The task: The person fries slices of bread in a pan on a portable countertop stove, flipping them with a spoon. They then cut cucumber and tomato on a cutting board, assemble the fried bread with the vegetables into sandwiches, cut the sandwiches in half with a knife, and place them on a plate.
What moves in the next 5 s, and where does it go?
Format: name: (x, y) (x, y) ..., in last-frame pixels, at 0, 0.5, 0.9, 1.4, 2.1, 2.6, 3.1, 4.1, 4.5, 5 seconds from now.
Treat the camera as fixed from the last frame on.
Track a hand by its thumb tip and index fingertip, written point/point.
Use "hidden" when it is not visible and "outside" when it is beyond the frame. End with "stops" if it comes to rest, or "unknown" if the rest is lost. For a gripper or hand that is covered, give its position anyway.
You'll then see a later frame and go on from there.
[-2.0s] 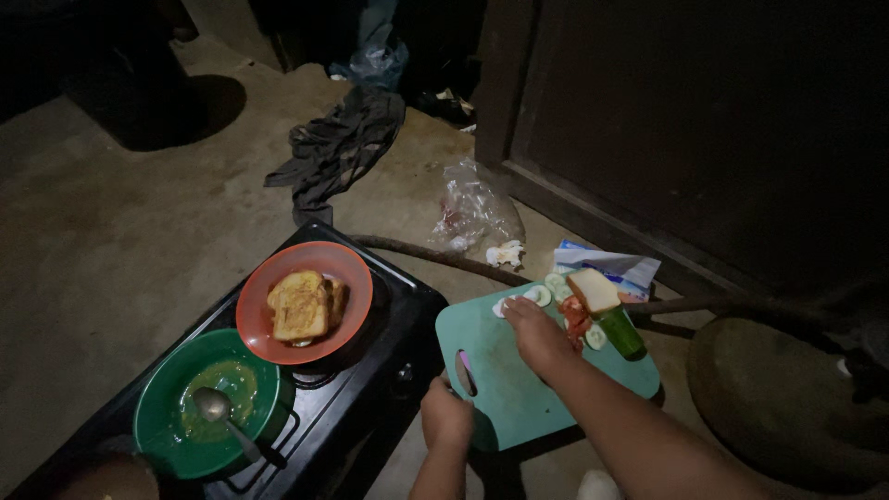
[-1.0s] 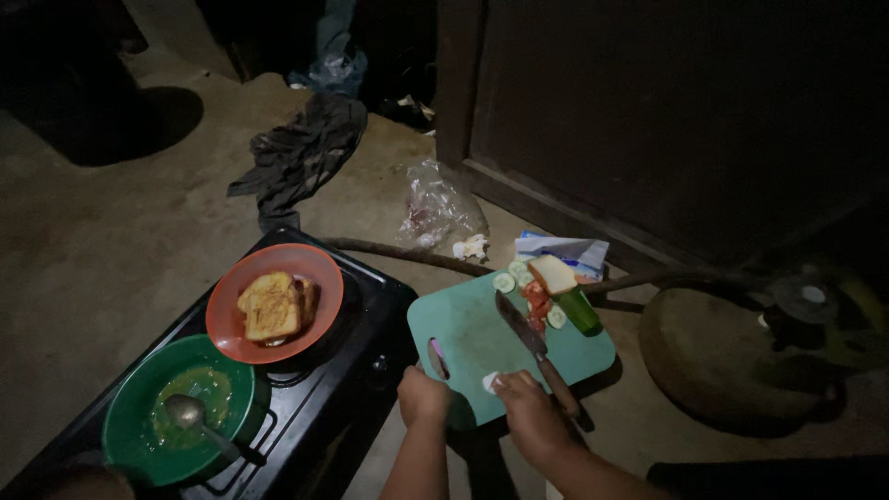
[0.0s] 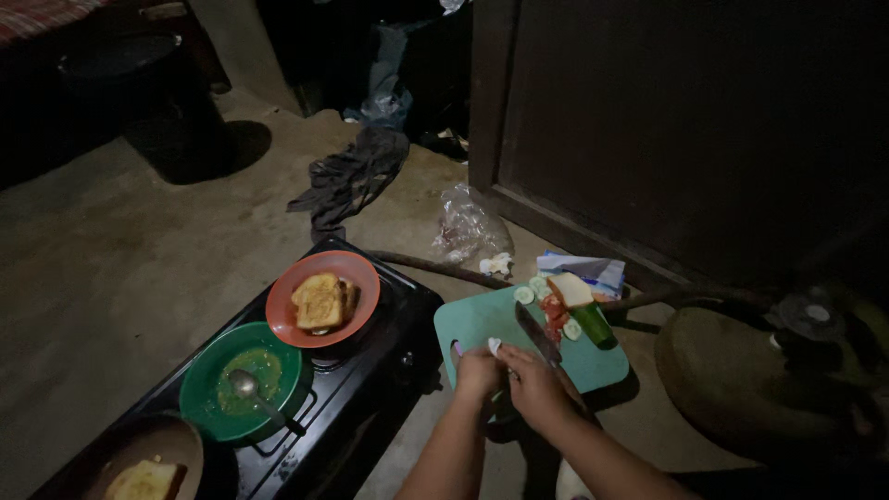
crumpled white tissue: (495, 346) (501, 301) (482, 247) (477, 258) stops
fried bread sandwich: (318, 301) (318, 301) (318, 301) (331, 303) (337, 306) (342, 294) (339, 306) (407, 266) (469, 316) (497, 347)
left hand: (504, 352)/(505, 357) (479, 329)/(463, 336) (391, 293)/(379, 293) (326, 312)/(322, 303) (335, 326)/(327, 322) (337, 307)/(335, 297) (337, 321)/(331, 314) (407, 275)/(402, 270) (460, 321)/(450, 309) (499, 365)/(483, 343)
right hand: (512, 371)/(500, 348) (501, 306)/(499, 293) (471, 267)/(473, 252) (374, 301)/(371, 291) (364, 314)/(364, 303) (360, 308)/(356, 290) (368, 321)/(364, 296) (429, 281)/(432, 266) (489, 326)/(492, 309) (507, 361)/(505, 341)

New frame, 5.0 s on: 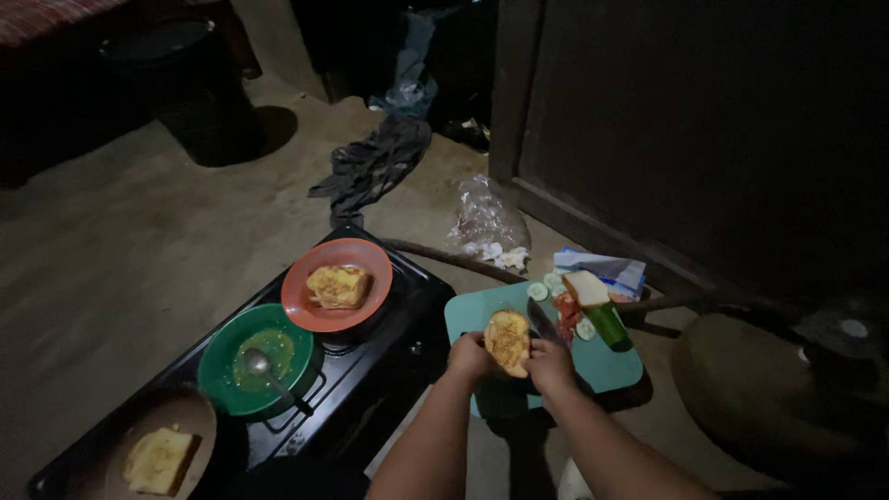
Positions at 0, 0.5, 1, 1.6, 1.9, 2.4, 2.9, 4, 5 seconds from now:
kitchen knife with wooden handle: (543, 324) (543, 324) (551, 336) (538, 323) (514, 327) (512, 331) (508, 325) (509, 330) (507, 323)
left hand: (509, 360)/(495, 336) (499, 347)/(485, 323) (501, 357)/(489, 326) (507, 339)/(501, 331) (509, 345)/(507, 336) (504, 357)/(509, 338) (503, 368)/(509, 343) (509, 368)/(511, 342) (510, 372)/(511, 344)
right hand: (517, 356)/(516, 336) (518, 357)/(522, 336) (567, 387)/(578, 367) (564, 358)/(568, 345) (537, 371)/(546, 366) (533, 377)/(540, 370) (524, 369)/(535, 366) (523, 380)/(534, 372) (520, 368)/(531, 363)

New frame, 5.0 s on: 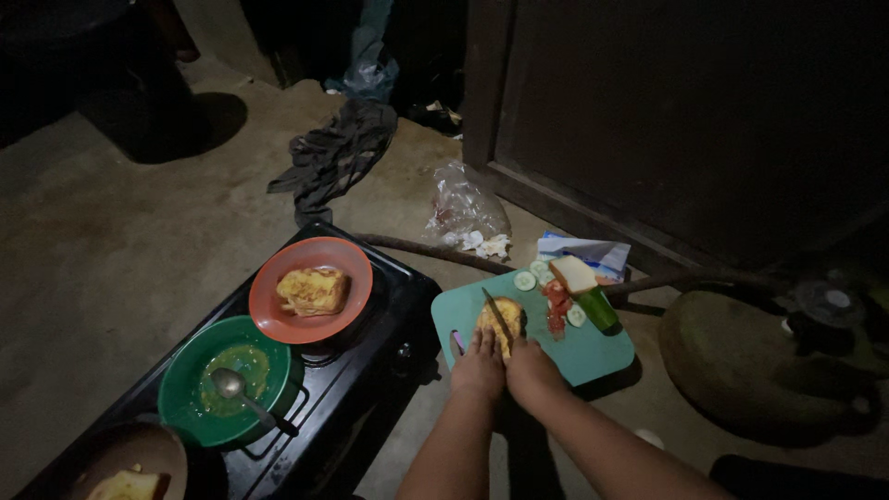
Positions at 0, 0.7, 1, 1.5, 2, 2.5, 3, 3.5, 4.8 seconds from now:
kitchen knife with wooden handle: (499, 317) (502, 324) (501, 325) (504, 331) (499, 321) (505, 330) stops
right hand: (509, 358)/(519, 352) (511, 368)/(518, 360) (513, 370)/(518, 361) (521, 378)/(528, 374) (509, 364)/(518, 357) (519, 378)/(528, 369) (523, 392)/(532, 383) (520, 381)/(527, 373) (522, 387)/(528, 377)

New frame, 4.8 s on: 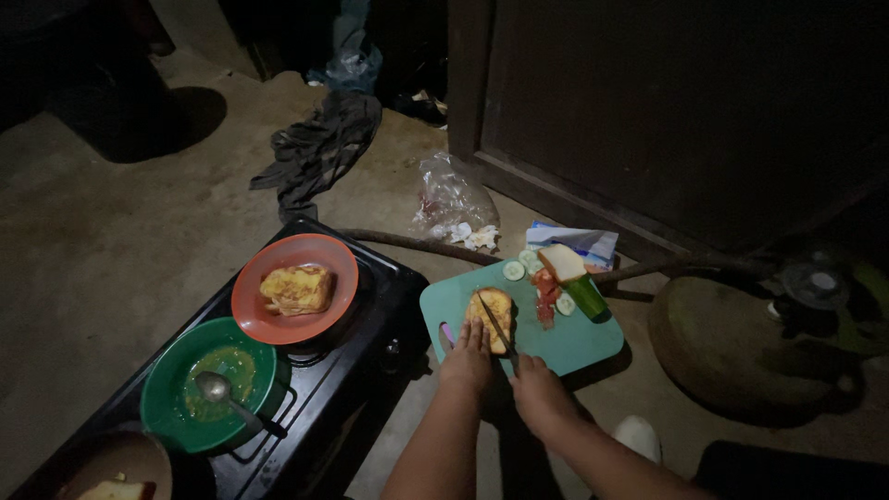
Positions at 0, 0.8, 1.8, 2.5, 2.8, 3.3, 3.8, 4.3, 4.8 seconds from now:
right hand: (514, 378)/(520, 367) (518, 387)/(526, 380) (506, 359)/(508, 342) (506, 357)/(513, 350) (513, 367)/(520, 361) (515, 365)/(522, 361) (512, 367)/(519, 360) (525, 387)/(529, 381) (520, 371)/(524, 372)

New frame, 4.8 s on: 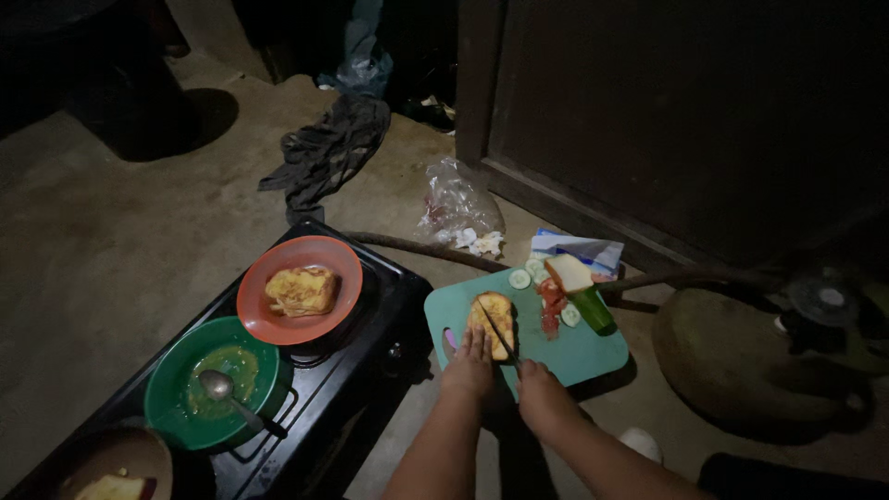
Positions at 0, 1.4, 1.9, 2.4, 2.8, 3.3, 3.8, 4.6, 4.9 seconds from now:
kitchen knife with wooden handle: (497, 333) (531, 313) (510, 306) stops
fried bread sandwich: (492, 324) (495, 324) (495, 329) (495, 330) (498, 333) (499, 330) (479, 340) (465, 345) (448, 341)
triangular fried sandwich half: hidden hidden hidden hidden hidden hidden (513, 328) (502, 311) (517, 315)
left hand: (483, 368)/(486, 334) (478, 340)/(477, 330) (477, 351)/(473, 335) (480, 344)/(471, 332) (487, 350)/(471, 325) (489, 344)/(475, 321) (475, 351)/(466, 344) (442, 349)/(441, 344) (434, 342)/(430, 341)
right hand: (522, 378)/(526, 379) (561, 356)/(565, 339) (529, 340)/(540, 323) (506, 317)/(502, 327) (509, 315)/(506, 324) (516, 314)/(514, 324) (518, 319)/(511, 324) (494, 334)/(499, 319) (482, 345)/(495, 339)

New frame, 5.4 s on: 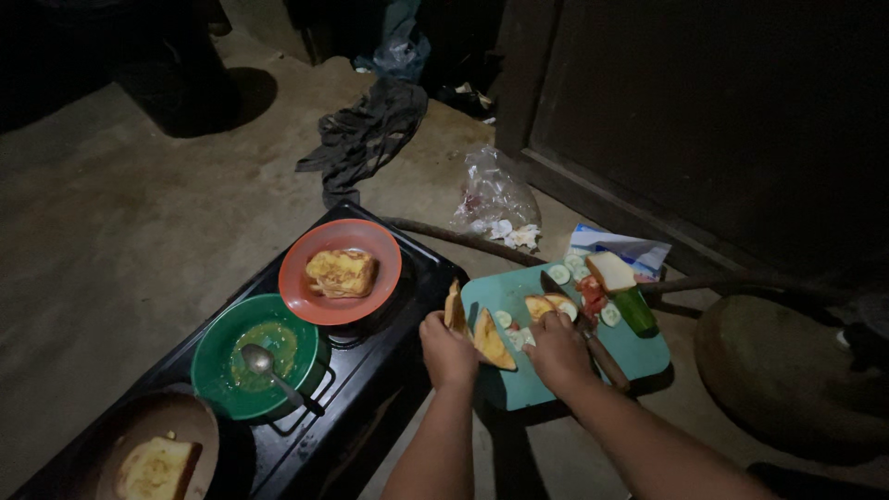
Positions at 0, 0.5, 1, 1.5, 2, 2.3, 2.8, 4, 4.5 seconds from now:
fried bread sandwich: (471, 325) (469, 325) (465, 328) (467, 330) (468, 330) (465, 329) (475, 326) (470, 326) (490, 332)
cucumber slices: (515, 332) (509, 324) (492, 330) (493, 332) (494, 332) (494, 332) (494, 332) (494, 332) hidden
left hand: (453, 328)/(447, 316) (445, 331)/(440, 317) (444, 335)/(437, 323) (447, 339)/(441, 325) (448, 338)/(443, 324) (443, 336)/(437, 323) (450, 328)/(447, 317) (448, 330)/(446, 320) (475, 335)/(470, 328)
right hand: (527, 351)/(534, 332) (519, 324)/(523, 322) (513, 335)/(499, 317) (515, 338)/(504, 322) (519, 336)/(518, 332) (515, 331)/(516, 325) (533, 339)/(516, 328) (518, 336)/(518, 336) (507, 344)/(507, 332)

